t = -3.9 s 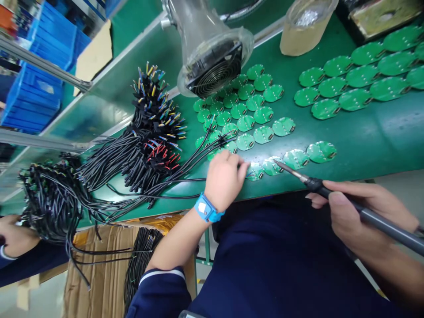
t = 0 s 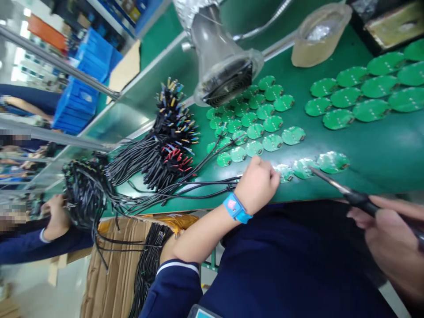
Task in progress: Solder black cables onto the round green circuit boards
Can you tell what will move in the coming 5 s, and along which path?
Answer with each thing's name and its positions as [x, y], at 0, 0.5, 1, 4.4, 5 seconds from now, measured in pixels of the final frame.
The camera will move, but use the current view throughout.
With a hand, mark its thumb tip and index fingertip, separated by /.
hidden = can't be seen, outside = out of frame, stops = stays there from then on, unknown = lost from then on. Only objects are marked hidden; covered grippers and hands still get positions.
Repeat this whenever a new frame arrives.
soldering iron: hidden hidden [421, 245] outside outside
long black cable: [185, 179] [186, 179] [211, 177] stops
long black cable: [182, 180] [182, 180] [182, 180] [185, 180] [209, 175]
left hand: [280, 174]/[273, 176] [239, 138]/[237, 136] [307, 174]/[304, 180] [227, 126]/[223, 127] [317, 159]/[313, 167]

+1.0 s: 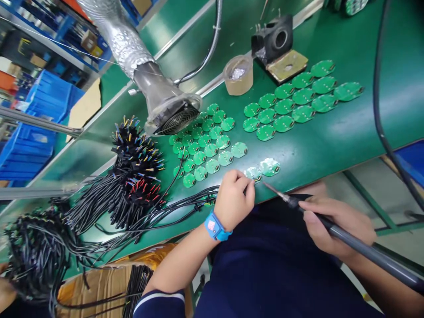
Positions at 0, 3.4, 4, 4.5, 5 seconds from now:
soldering iron: [328, 226] [343, 189] [361, 201] [352, 211] [348, 212]
long black cable: [158, 203] [158, 209] [177, 200] [184, 196] [186, 195]
left hand: [255, 183]/[255, 188] [187, 151]/[185, 152] [256, 170]/[257, 176] [268, 172]/[266, 177] [270, 173]/[266, 177]
right hand: [305, 209]/[302, 206] [330, 186]/[328, 177] [339, 189]/[332, 182] [319, 195]/[316, 191] [316, 194]/[314, 190]

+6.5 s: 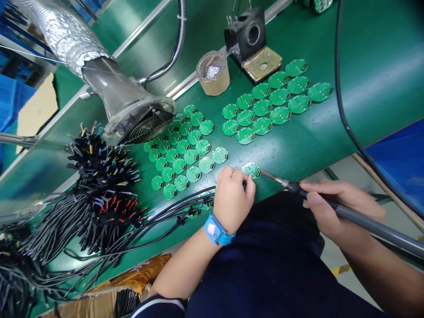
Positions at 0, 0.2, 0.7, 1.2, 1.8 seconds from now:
soldering iron: [335, 208] [330, 206] [318, 205] [358, 186] [340, 87]
strip of round green circuit boards: [247, 172] [247, 172] [247, 172] [247, 172] [220, 190]
long black cable: [169, 208] [168, 207] [169, 208] [170, 207] [157, 219]
left hand: [248, 178]/[248, 183] [249, 178]/[249, 180] [250, 177]/[250, 179] [247, 177]/[246, 181] [210, 204]/[204, 191]
right hand: [305, 196]/[303, 187] [300, 193]/[296, 186] [290, 190]/[285, 188] [322, 174]/[316, 169] [299, 67]/[290, 67]

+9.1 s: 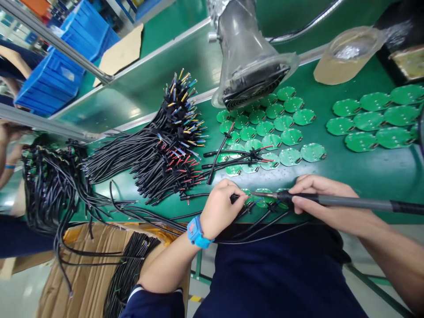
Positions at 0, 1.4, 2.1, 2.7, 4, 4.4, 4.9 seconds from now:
right hand: [292, 199]/[292, 194] [293, 200]/[293, 194] [294, 204]/[296, 196] [294, 201]/[294, 194] [295, 200]/[296, 196] [294, 201]/[297, 196] [300, 200]/[303, 196]

